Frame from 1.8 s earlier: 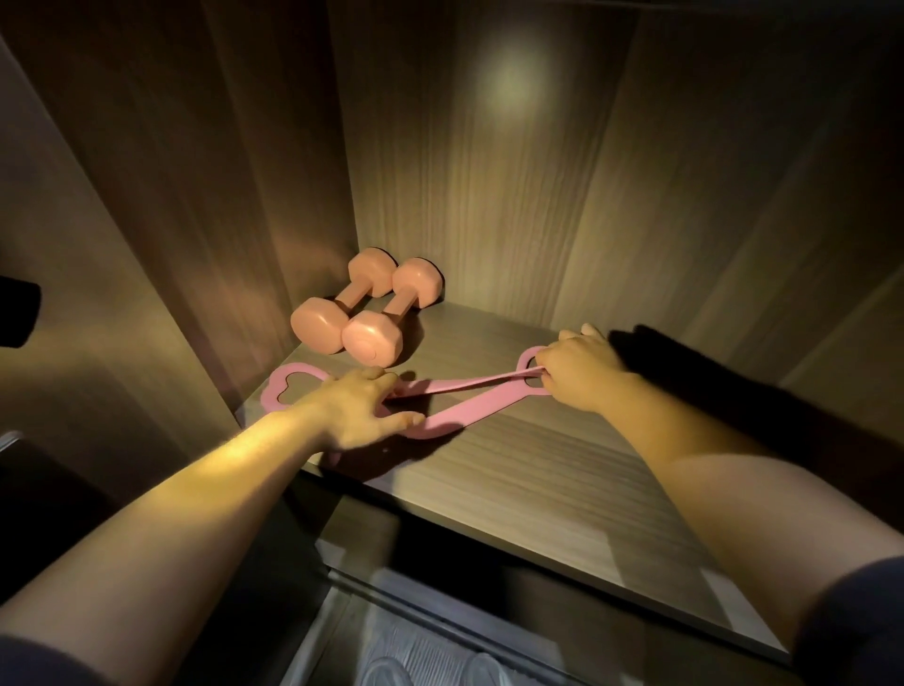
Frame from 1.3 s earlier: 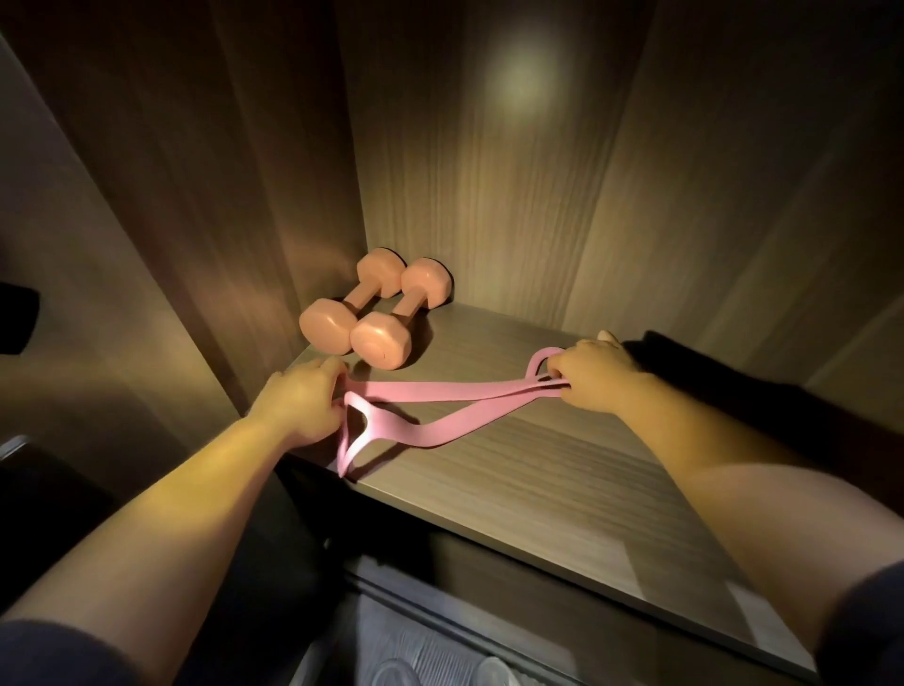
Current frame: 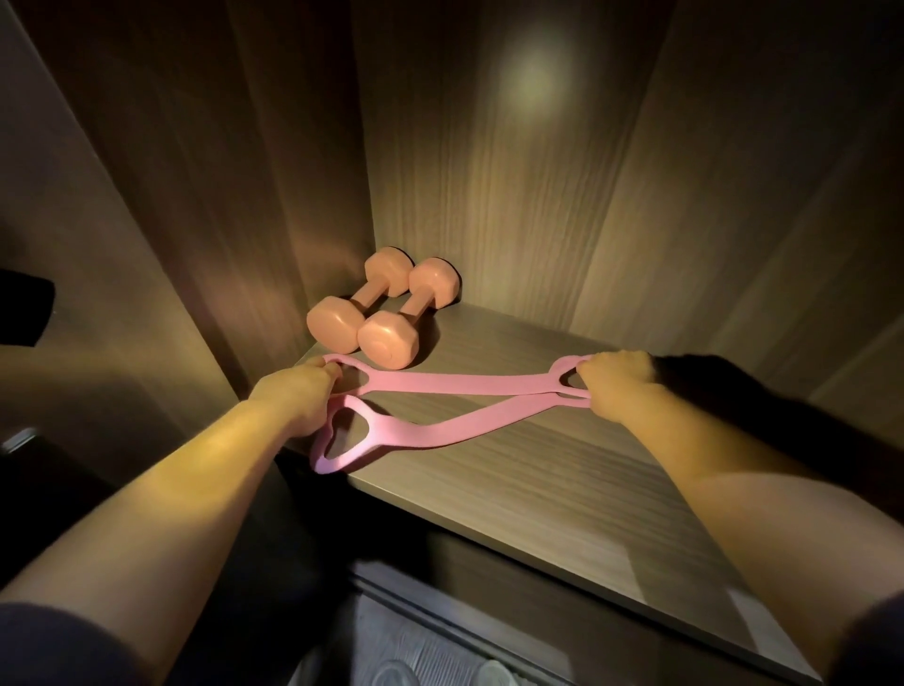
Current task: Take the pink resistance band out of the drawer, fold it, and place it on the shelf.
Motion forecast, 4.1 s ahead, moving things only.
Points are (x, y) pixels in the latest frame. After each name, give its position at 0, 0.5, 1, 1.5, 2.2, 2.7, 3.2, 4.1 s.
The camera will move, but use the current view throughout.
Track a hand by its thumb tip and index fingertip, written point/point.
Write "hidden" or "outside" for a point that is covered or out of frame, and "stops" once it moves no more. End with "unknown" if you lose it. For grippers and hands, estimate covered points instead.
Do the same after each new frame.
pink resistance band with heart-shaped handles: (452, 400) (459, 399) (459, 418) (464, 427) (437, 406) (442, 424) (440, 383) (495, 377)
left hand: (323, 405)/(342, 375) (342, 396)/(350, 382) (361, 434)/(345, 421) (365, 483)/(359, 469) (299, 403)/(300, 400) (302, 423)/(308, 409) (297, 362)/(299, 355) (335, 371)/(330, 376)
right hand: (600, 394)/(593, 379) (599, 397)/(590, 372) (614, 403)/(589, 375) (594, 406)/(591, 387) (566, 420)/(561, 408) (582, 446)/(569, 443) (571, 440)/(571, 426) (658, 352)/(660, 367)

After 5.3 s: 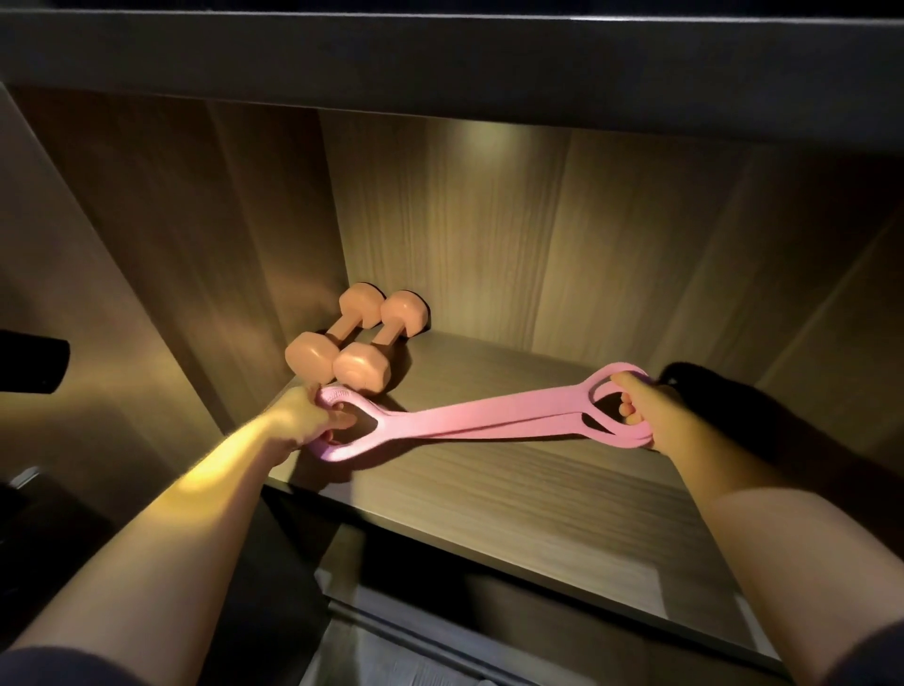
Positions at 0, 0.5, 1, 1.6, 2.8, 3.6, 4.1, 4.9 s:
pink resistance band with heart-shaped handles: (480, 416) (467, 412) (465, 412) (463, 416) (465, 410) (431, 414) (423, 381) (431, 346)
left hand: (351, 415)/(343, 407) (323, 393)/(325, 413) (327, 376)/(325, 399) (396, 347)/(403, 353) (451, 389)/(464, 371) (424, 462)/(422, 414) (394, 416)/(386, 383) (391, 418)/(412, 388)
right hand: (612, 377)/(617, 403) (601, 390)/(595, 399) (610, 392)/(604, 395) (510, 355)/(512, 367) (476, 382)/(467, 367) (469, 379)/(460, 367) (471, 371)/(464, 343) (478, 338)/(464, 316)

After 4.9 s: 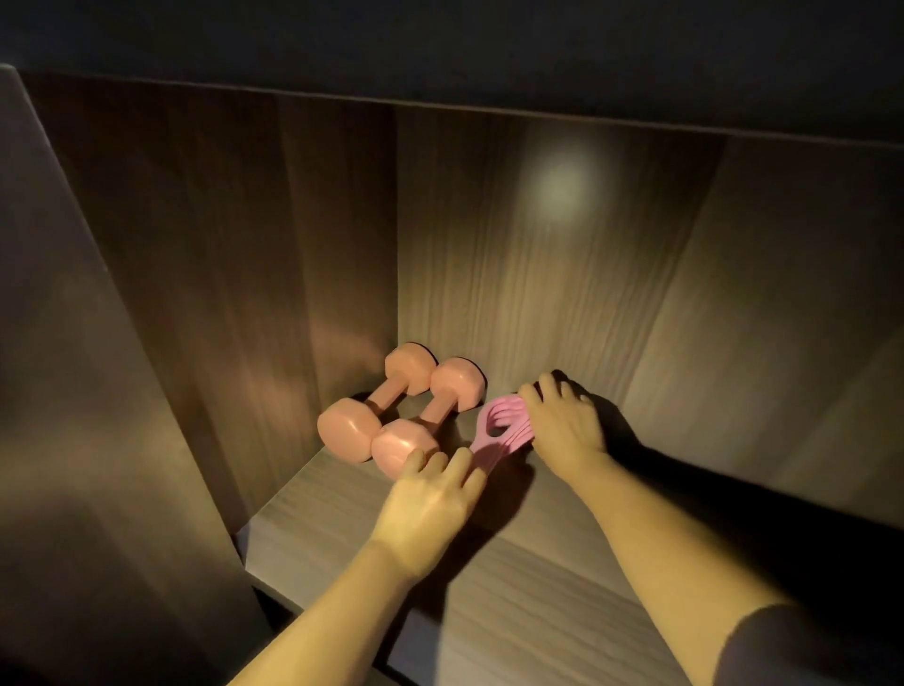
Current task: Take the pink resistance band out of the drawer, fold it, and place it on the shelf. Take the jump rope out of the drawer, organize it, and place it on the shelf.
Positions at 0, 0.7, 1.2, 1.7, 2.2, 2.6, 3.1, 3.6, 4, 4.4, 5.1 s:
pink resistance band with heart-shaped handles: (494, 436) (491, 457) (491, 463) (485, 443) (481, 456) stops
left hand: (435, 522)/(465, 486) (451, 506)/(478, 470) (447, 510)/(473, 474) (439, 523)/(454, 499) (452, 517)/(471, 464) (434, 542)/(465, 496) (456, 531)/(471, 467) (460, 517)/(461, 444) (492, 512)/(474, 438) outside/(677, 647) unknown
right hand: (545, 426)/(530, 398) (531, 453)/(512, 410) (552, 455)/(523, 436) (538, 428)/(518, 409) (528, 439)/(514, 421) (531, 439)/(513, 420) (546, 458)/(500, 407) (554, 481)/(542, 425) (585, 515)/(584, 452) outside unknown

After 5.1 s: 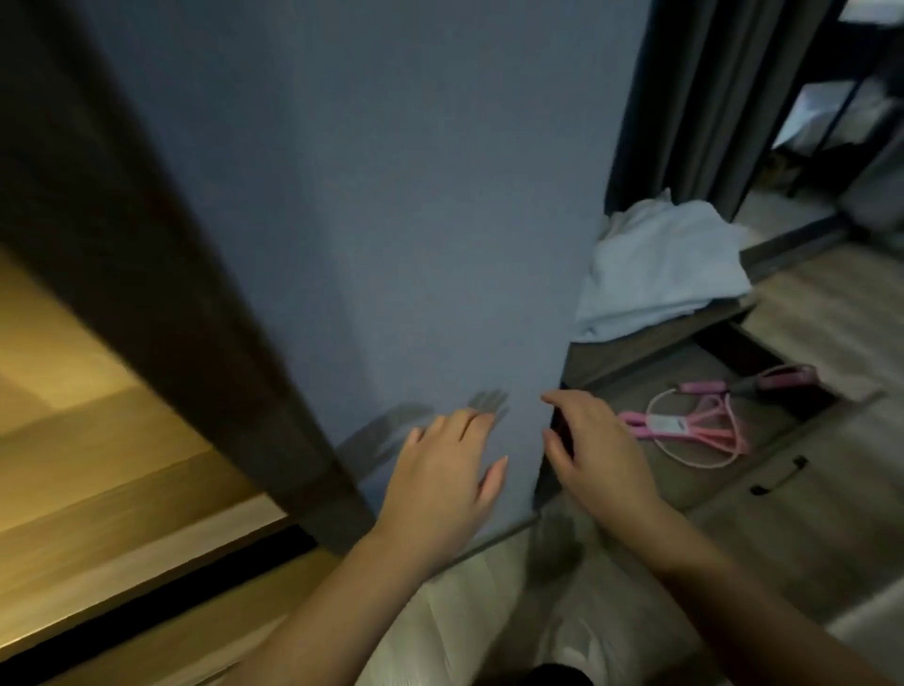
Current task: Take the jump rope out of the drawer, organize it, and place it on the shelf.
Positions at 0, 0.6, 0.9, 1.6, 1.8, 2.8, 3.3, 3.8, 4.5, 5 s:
pink looped resistance band with white label: (678, 427) (678, 427) (678, 427) (678, 427) (674, 406) (409, 506) outside outside outside outside
pink jump rope with foam handles: (734, 393) (734, 393) (734, 393) (726, 405) (731, 382) (653, 479) (248, 591) outside outside outside
left hand: (503, 457)/(491, 419) (670, 423)/(663, 406) (674, 426)/(674, 411) (663, 439)/(657, 417) (668, 418)/(653, 394) (409, 544)/(359, 542) outside outside outside outside
right hand: (544, 433)/(543, 401) (708, 426)/(712, 414) (719, 428)/(725, 398) (740, 411)/(748, 401) (738, 382)/(749, 380) (596, 477)/(610, 473) (153, 603)/(186, 628) outside outside outside

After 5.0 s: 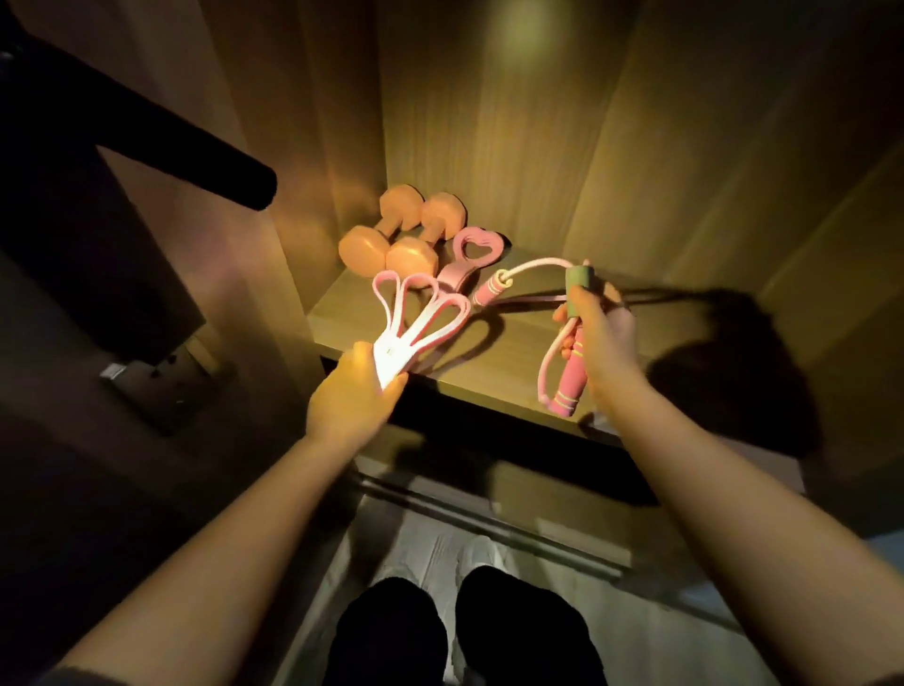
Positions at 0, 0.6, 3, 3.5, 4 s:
pink looped resistance band with white label: (404, 337) (418, 302) (432, 265) stops
pink jump rope with foam handles: (558, 311) (540, 266) (461, 266) (455, 280) (449, 295)
left hand: (403, 373)/(377, 362) (390, 318)/(412, 289) unknown
right hand: (572, 285)/(561, 304) (545, 244)/(547, 229) (575, 236)/(570, 243) (476, 298)/(490, 252) (462, 291)/(465, 257)

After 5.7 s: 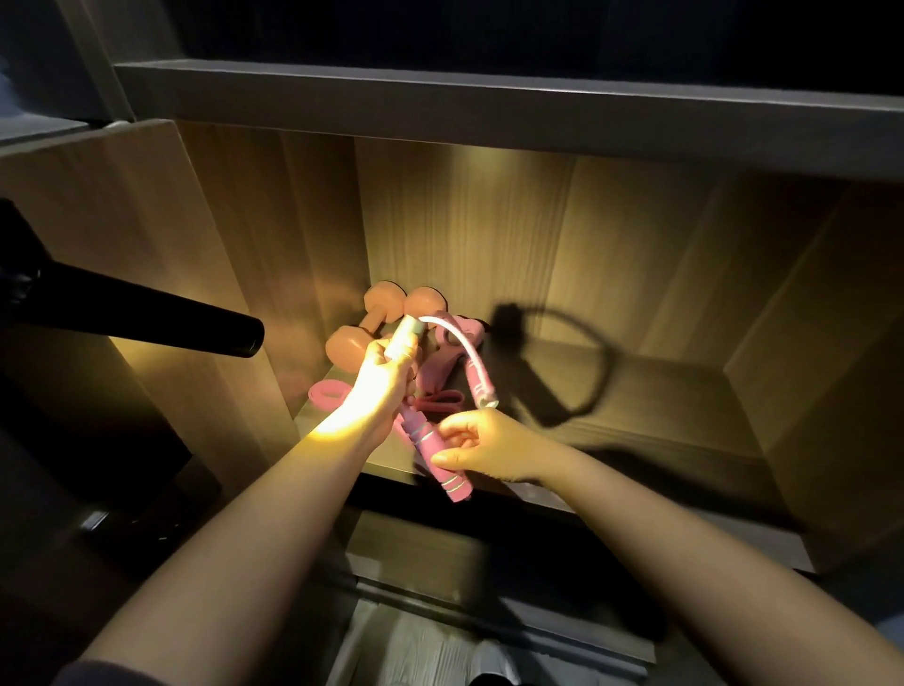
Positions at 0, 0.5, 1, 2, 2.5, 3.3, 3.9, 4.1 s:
pink jump rope with foam handles: (431, 382) (425, 359) (445, 356) (451, 376) (455, 388) (441, 391) (399, 380) (391, 375)
right hand: (433, 459)/(428, 440) (482, 415)/(470, 404) (483, 394)/(488, 379) unknown

